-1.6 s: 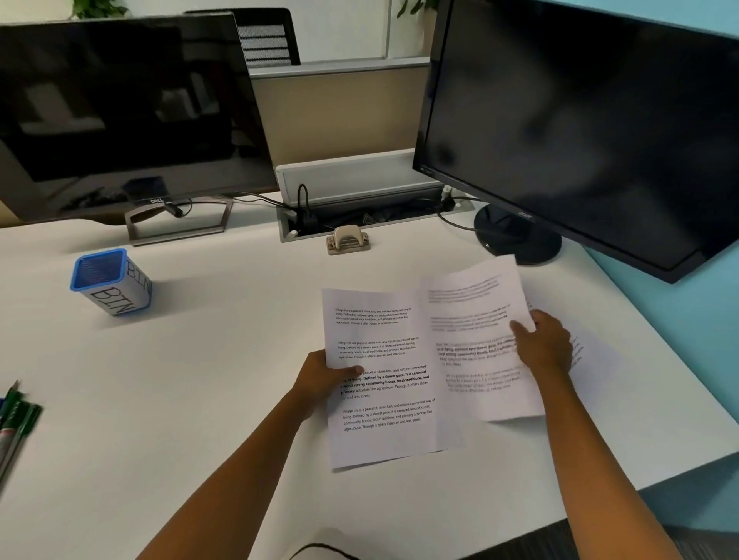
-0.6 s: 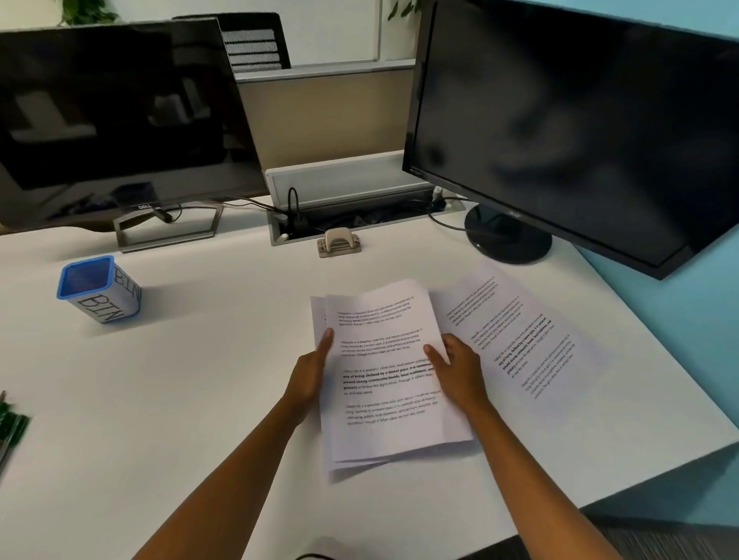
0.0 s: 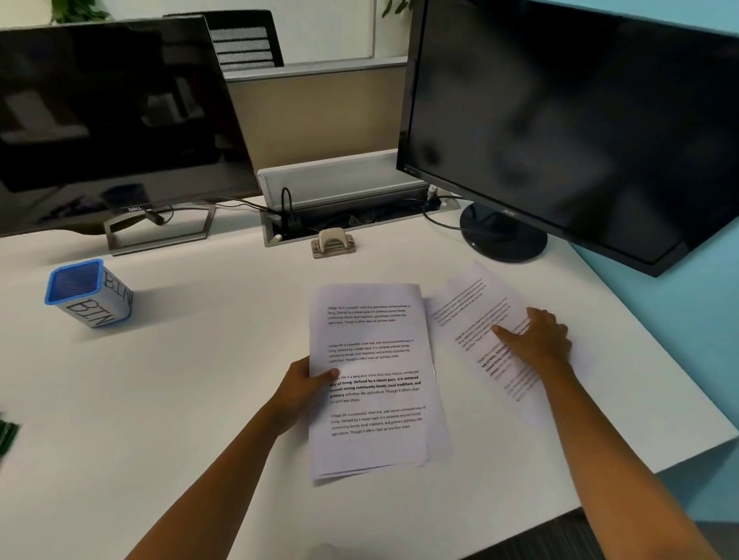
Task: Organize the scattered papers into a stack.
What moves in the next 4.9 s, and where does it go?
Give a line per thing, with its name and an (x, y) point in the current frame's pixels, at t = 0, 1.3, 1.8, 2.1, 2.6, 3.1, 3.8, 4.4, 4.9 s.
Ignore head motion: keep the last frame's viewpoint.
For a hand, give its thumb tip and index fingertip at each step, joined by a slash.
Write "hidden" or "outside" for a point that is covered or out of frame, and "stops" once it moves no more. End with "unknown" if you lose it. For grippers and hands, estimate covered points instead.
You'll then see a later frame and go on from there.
stack of printed papers: (373, 378) (373, 379) (361, 353) (340, 324) (310, 329) (314, 328) (261, 288) (309, 317) (296, 318)
printed paper sheet: (502, 337) (365, 381) hidden hidden hidden hidden hidden hidden hidden
left hand: (338, 372)/(340, 364) (354, 344)/(337, 342) (332, 338)/(331, 325) (309, 313)/(305, 302) (272, 312)/(263, 298) (281, 324)/(272, 308) (252, 320)/(239, 301) (202, 328)/(201, 319) (227, 335)/(221, 316)
right hand: (491, 329)/(529, 313) (386, 377)/(433, 343) (391, 343)/(409, 312) (363, 310)/(368, 300) (336, 299)/(343, 284) (337, 318)/(342, 300) (355, 318)/(364, 296) (367, 321)/(369, 311) (357, 315)/(360, 302)

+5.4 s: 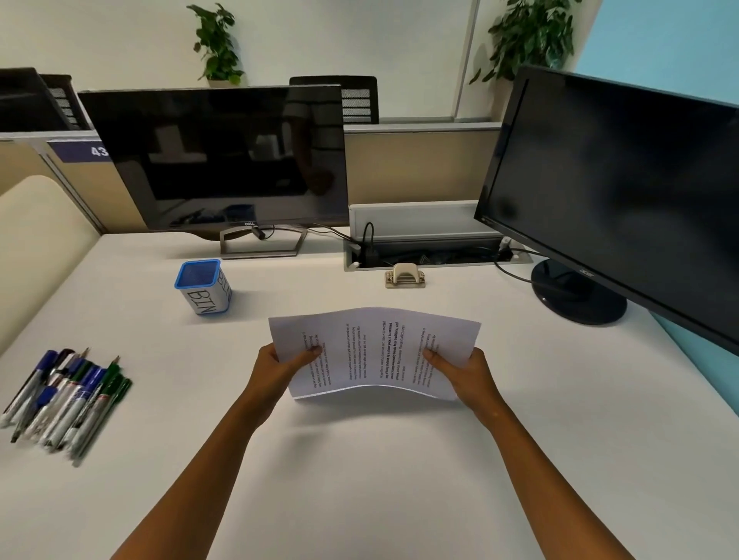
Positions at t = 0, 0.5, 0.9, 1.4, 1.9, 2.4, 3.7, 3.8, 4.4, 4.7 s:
stack of printed papers: (375, 351) (348, 342) (382, 337) (381, 348) (368, 325) (369, 337) (368, 350) (366, 344) (367, 356) (368, 358)
left hand: (317, 350)/(314, 336) (319, 352)/(314, 338) (357, 373)/(348, 358) (332, 339)/(339, 338) (336, 324)/(337, 312) (343, 343)/(341, 324) (317, 341)/(309, 331) (317, 337)/(310, 329) (312, 357)/(306, 341) (317, 375)/(309, 355)
right hand: (426, 350)/(433, 338) (438, 355)/(459, 345) (409, 354)/(416, 336) (417, 345)/(417, 332) (408, 325)/(407, 314) (405, 341)/(406, 327) (444, 345)/(441, 337) (444, 340)/(441, 331) (441, 349)/(440, 337) (429, 365)/(433, 352)

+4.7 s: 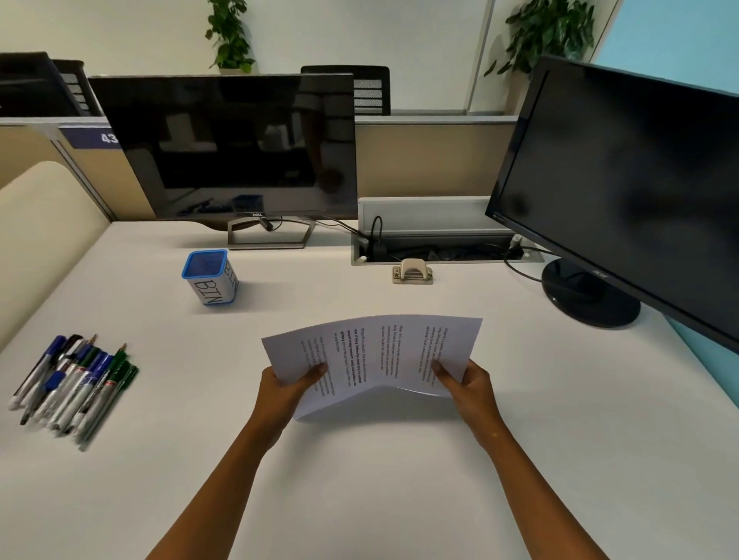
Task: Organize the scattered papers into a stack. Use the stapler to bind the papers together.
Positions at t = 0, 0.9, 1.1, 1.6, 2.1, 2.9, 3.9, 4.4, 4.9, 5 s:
stack of printed papers: (373, 354) (378, 366) (382, 379) (407, 381) (407, 383) (407, 386) (406, 382) (410, 379) (403, 389) (402, 388)
metal hole punch (stapler): (412, 271) (412, 271) (412, 271) (412, 271) (412, 271) (416, 272) (364, 282) (321, 358) (325, 368) (326, 369)
left hand: (322, 370)/(314, 349) (354, 381)/(346, 369) (357, 396)/(346, 383) (325, 371)/(303, 362) (377, 315)/(366, 300) (413, 275)/(409, 257) (362, 284)/(350, 291) (320, 357)/(310, 367) (324, 364)/(318, 371) (320, 363)/(317, 369)
right hand: (435, 363)/(440, 350) (417, 365)/(428, 353) (426, 370)/(434, 358) (446, 356)/(445, 346) (443, 357)/(443, 356) (444, 356)/(442, 355) (444, 357)/(443, 357) (447, 356)/(446, 353) (438, 362)/(436, 356) (437, 362)/(436, 356)

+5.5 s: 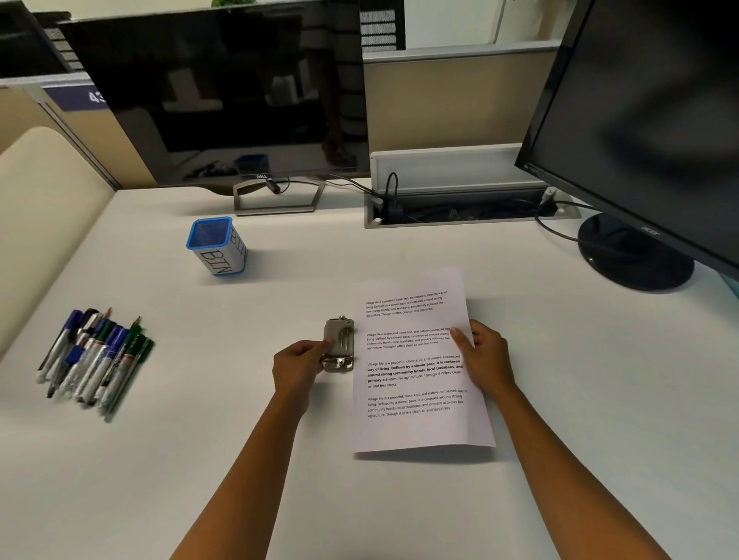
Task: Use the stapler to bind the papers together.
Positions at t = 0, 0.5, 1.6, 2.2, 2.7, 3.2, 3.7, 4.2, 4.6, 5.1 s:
metal hole punch (stapler): (338, 344) (337, 345) (344, 351) (345, 353) (344, 355) (348, 360) (350, 359) (351, 359) (340, 358) (326, 357)
left hand: (331, 342)/(329, 348) (332, 342)/(328, 350) (335, 351)/(336, 351) (338, 355)/(336, 358) (343, 295)/(330, 298) (355, 300)/(332, 294) (354, 303)/(330, 292) (359, 307)/(331, 292) (357, 314)/(336, 294) (329, 323)/(314, 307)

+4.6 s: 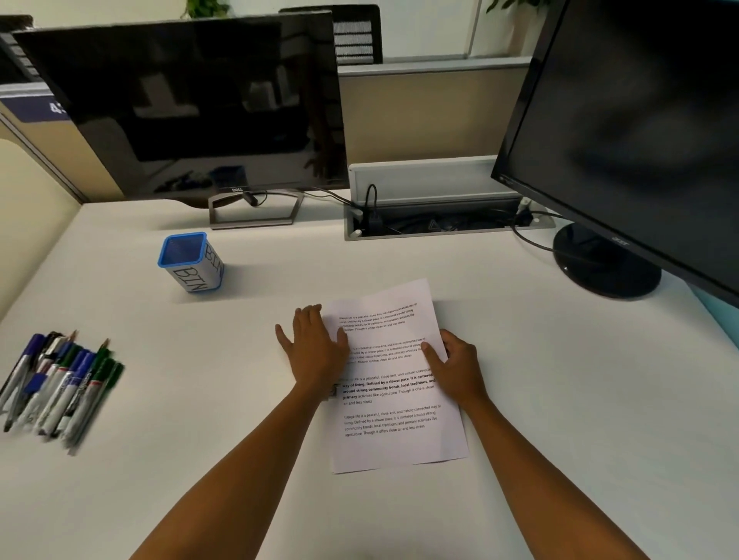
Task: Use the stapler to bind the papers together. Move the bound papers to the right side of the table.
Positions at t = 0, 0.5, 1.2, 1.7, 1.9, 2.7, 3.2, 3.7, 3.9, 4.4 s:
stack of printed papers: (390, 374) (392, 376) (399, 335) (404, 320) (409, 319) (394, 306) (414, 320) (419, 333) (423, 333) (476, 341)
metal hole punch (stapler): (322, 379) (307, 377) (307, 398) stops
left hand: (338, 330)/(317, 310) (309, 340)/(294, 324) (358, 301)/(362, 296) (371, 304)/(368, 287) (379, 314)/(373, 295) (318, 303)/(323, 288) (358, 324)/(355, 311) (363, 344)/(353, 321) (370, 344)/(358, 320) (406, 330)/(400, 322)
right hand: (424, 343)/(425, 332) (424, 344)/(424, 333) (448, 310)/(447, 301) (431, 316)/(439, 297) (429, 321)/(440, 304) (453, 331)/(457, 320) (475, 338)/(482, 324) (474, 349)/(483, 331) (477, 352)/(485, 336) (542, 359)/(541, 350)

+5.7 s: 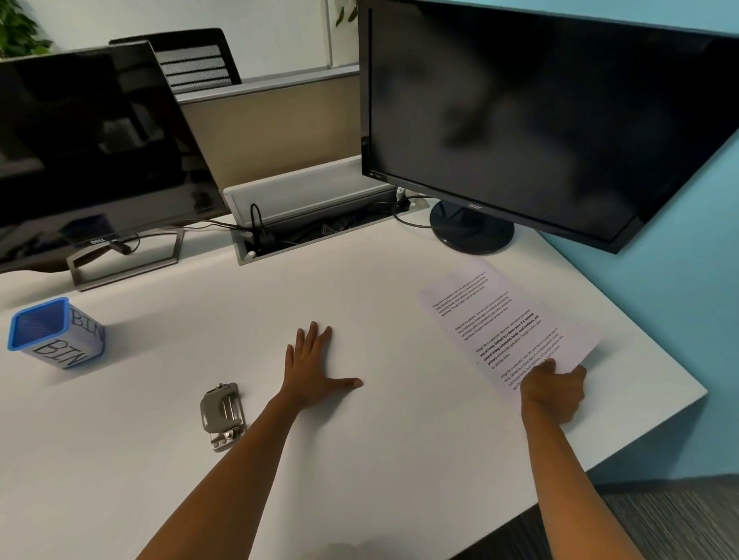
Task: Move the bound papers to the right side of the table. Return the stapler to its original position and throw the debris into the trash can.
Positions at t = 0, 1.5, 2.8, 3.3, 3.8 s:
metal hole punch (stapler): (223, 416) (223, 416) (180, 433) stops
left hand: (361, 380)/(326, 326) (271, 370)/(261, 355) (178, 419)/(182, 432) (252, 429)/(236, 418) (240, 431)/(239, 435)
right hand: (552, 365)/(564, 368) (359, 338)/(369, 319) stops

